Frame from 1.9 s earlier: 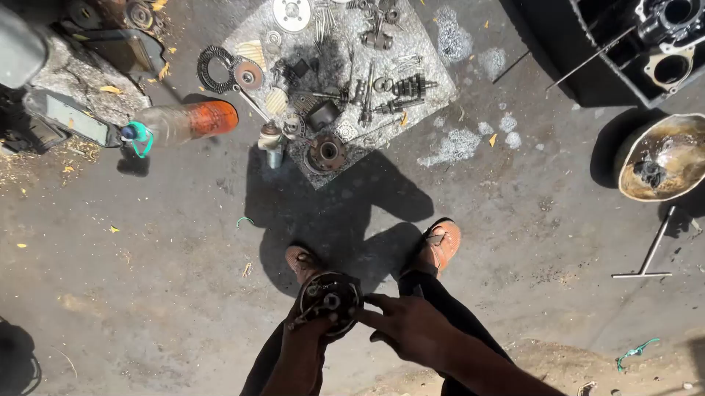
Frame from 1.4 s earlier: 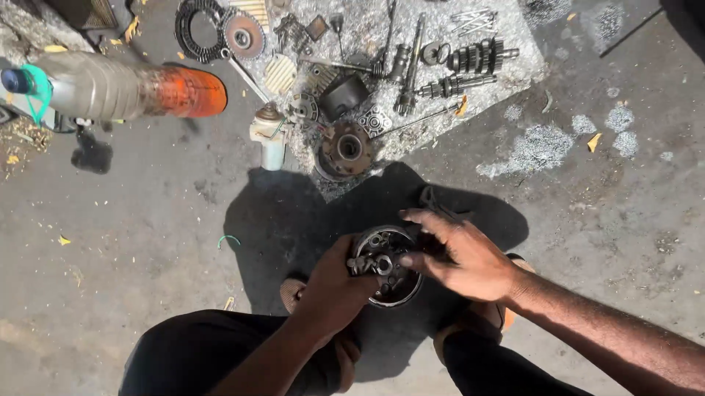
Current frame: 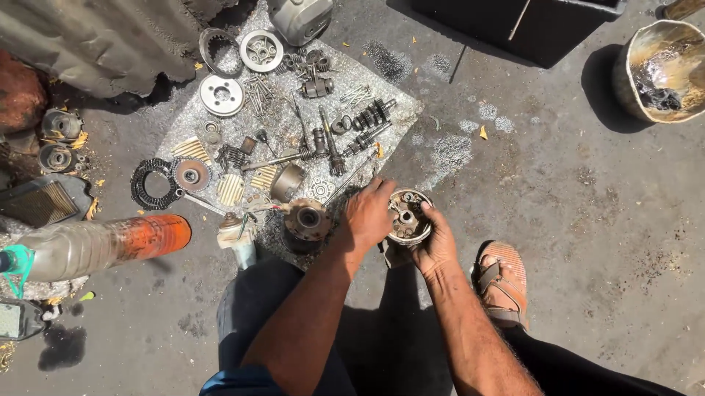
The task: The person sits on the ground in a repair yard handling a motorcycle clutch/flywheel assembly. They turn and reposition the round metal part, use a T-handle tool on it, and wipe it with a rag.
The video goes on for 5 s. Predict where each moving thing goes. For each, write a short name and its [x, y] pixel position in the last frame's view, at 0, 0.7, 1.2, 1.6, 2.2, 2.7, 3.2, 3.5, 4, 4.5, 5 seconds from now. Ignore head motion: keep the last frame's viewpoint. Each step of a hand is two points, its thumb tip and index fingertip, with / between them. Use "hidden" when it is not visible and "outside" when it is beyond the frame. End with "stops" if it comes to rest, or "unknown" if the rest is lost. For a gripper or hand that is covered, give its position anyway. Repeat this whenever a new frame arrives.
round metal flywheel: [407, 217] [414, 211] [437, 208] [439, 208] [400, 212] [397, 196] [385, 201] [368, 195] [338, 190] [338, 192] [349, 197]
left hand: [391, 212]/[391, 181] [393, 195]/[390, 190] [352, 199]/[344, 203] [371, 196]/[360, 191] [388, 192]/[397, 175] [377, 167]/[405, 176] [379, 170]/[395, 173] [357, 165]/[374, 171] [324, 163]/[337, 163] [319, 162]/[339, 169] [335, 166]/[351, 171]
right hand: [422, 206]/[411, 200] [431, 201]/[426, 199] [457, 201]/[453, 196] [462, 196]/[455, 194] [423, 182]/[403, 188] [431, 175]/[406, 178] [391, 179]/[405, 166] [397, 179]/[395, 170] [397, 185]/[397, 178] [379, 183]/[375, 178] [362, 213]/[351, 180]

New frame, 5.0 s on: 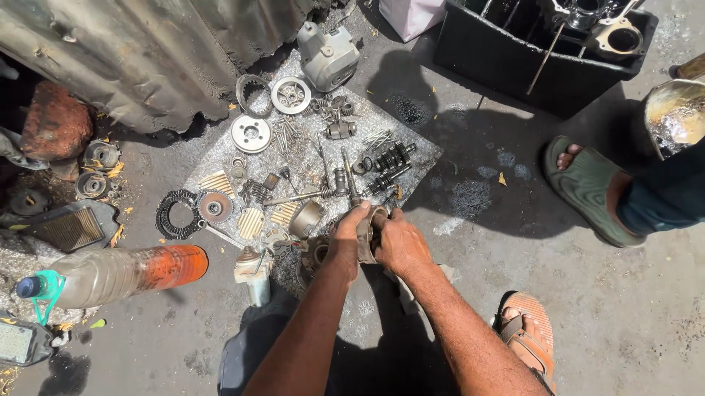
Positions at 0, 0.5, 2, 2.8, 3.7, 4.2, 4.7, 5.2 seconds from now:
round metal flywheel: [371, 233] [374, 241] [372, 211] [368, 215] [389, 216] [414, 216] [444, 235] [443, 248]
grey rag: [414, 295] [414, 295] [414, 295] [403, 268] [390, 194] [427, 240] [446, 230] [467, 219]
left hand: [360, 202]/[374, 208] [372, 207]/[381, 211] [337, 186]/[370, 185] [333, 185]/[370, 182] [370, 180]/[396, 183] [414, 208]/[421, 188] [417, 206]/[436, 191] [417, 219]/[452, 213]
right hand: [382, 250]/[373, 217] [385, 255]/[381, 236] [368, 232]/[363, 211] [408, 256]/[427, 247] [431, 229]/[413, 217] [458, 246]/[452, 226] [493, 228]/[461, 220] [487, 215]/[458, 213]

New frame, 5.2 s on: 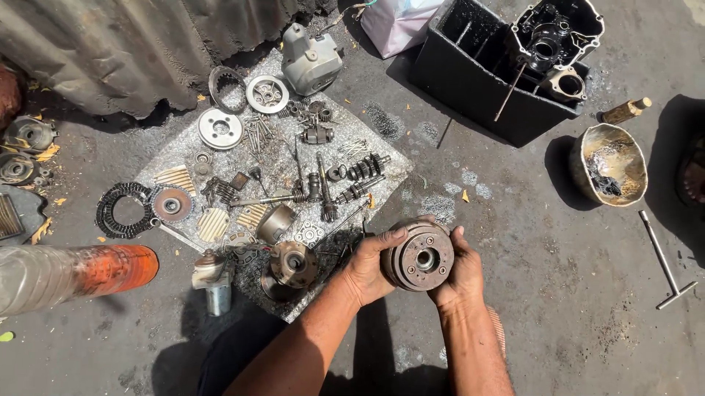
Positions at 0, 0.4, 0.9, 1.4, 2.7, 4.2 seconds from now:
round metal flywheel: [420, 256] [402, 258] [382, 227] [407, 239] [410, 243] [394, 237]
grey rag: [449, 229] [467, 220] [400, 256] [431, 211] [447, 301] [447, 301]
left hand: [401, 227]/[430, 223] [386, 226]/[413, 224] [352, 195]/[376, 195] [390, 205]/[413, 200] [386, 207]/[416, 218] [365, 202]/[410, 205]
right hand: [460, 227]/[433, 224] [494, 206]/[482, 204] [400, 285]/[391, 261] [432, 221]/[431, 201] [431, 232]/[431, 231] [420, 233]/[417, 216]

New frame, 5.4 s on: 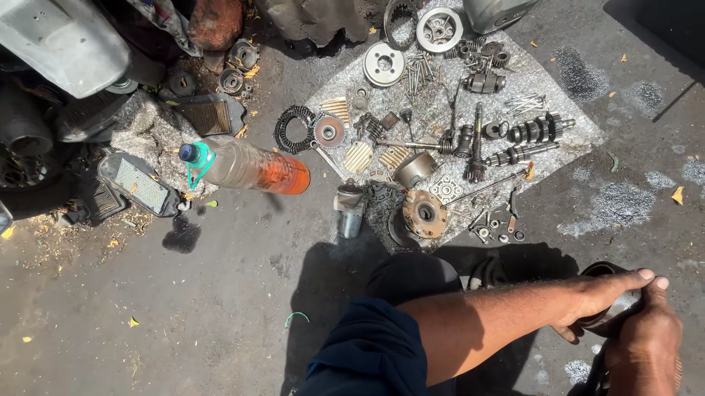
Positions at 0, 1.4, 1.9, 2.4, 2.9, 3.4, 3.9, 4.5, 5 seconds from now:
round metal flywheel: [609, 299] [589, 223] [660, 269] outside outside [703, 280] [628, 361] [687, 391] outside
grey rag: hidden [624, 297] [678, 266] outside [580, 394] [490, 358] stops
left hand: [646, 273]/[630, 293] [550, 171]/[630, 194] [632, 211]/[698, 247] [692, 230]/outside outside [630, 198]/outside [583, 297]/[671, 285] outside outside
right hand: [670, 283]/[635, 280] [640, 290]/[645, 279] [653, 316]/[669, 271] outside outside [490, 342]/[505, 300] [614, 339]/[601, 322] outside/[666, 389] outside/[669, 394]

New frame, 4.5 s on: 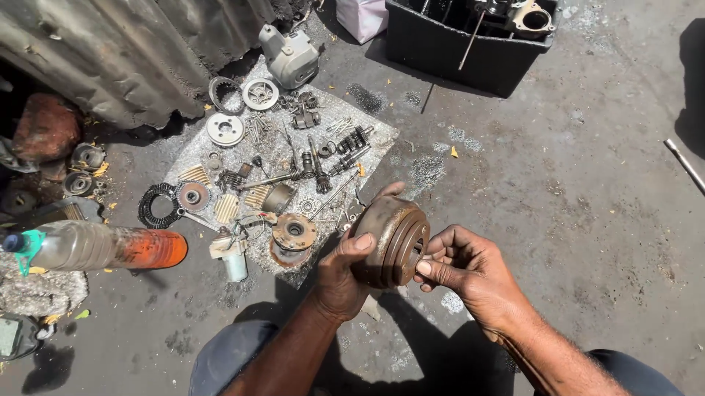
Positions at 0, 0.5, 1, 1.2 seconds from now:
round metal flywheel: [391, 242] [384, 252] [374, 244] [390, 266]
left hand: [367, 241]/[395, 187] [356, 267]/[389, 185] [334, 225]/[371, 205] [376, 240]/[405, 244]
right hand: [421, 263]/[425, 256] [420, 265]/[422, 258] [391, 273]/[400, 216] [393, 302]/[410, 230]

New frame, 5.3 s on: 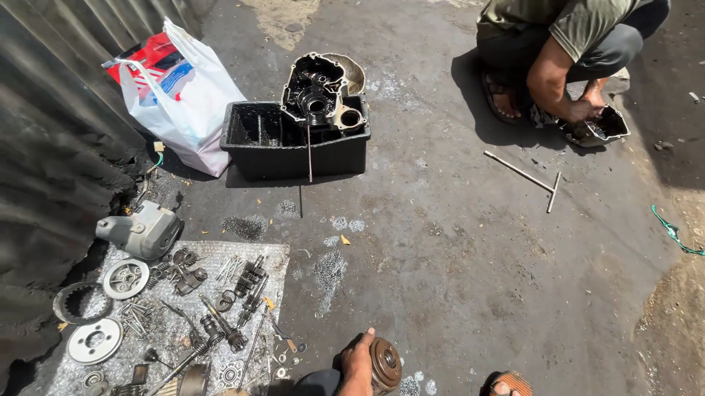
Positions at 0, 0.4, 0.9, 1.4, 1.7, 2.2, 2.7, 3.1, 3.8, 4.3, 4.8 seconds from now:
round metal flywheel: [382, 365] [375, 379] [379, 351] [370, 338] [377, 356] [418, 363] [418, 364] [418, 366] [408, 371] [360, 335] [352, 338]
left hand: [369, 329]/[370, 344] [365, 346]/[365, 355] [367, 319]/[360, 332] [358, 308]/[357, 319] [367, 321]/[372, 332] [399, 326]/[422, 343] [409, 346]/[416, 343] [406, 343]/[416, 343] [415, 364]/[410, 349] [375, 341]/[342, 326] [366, 345]/[336, 330]

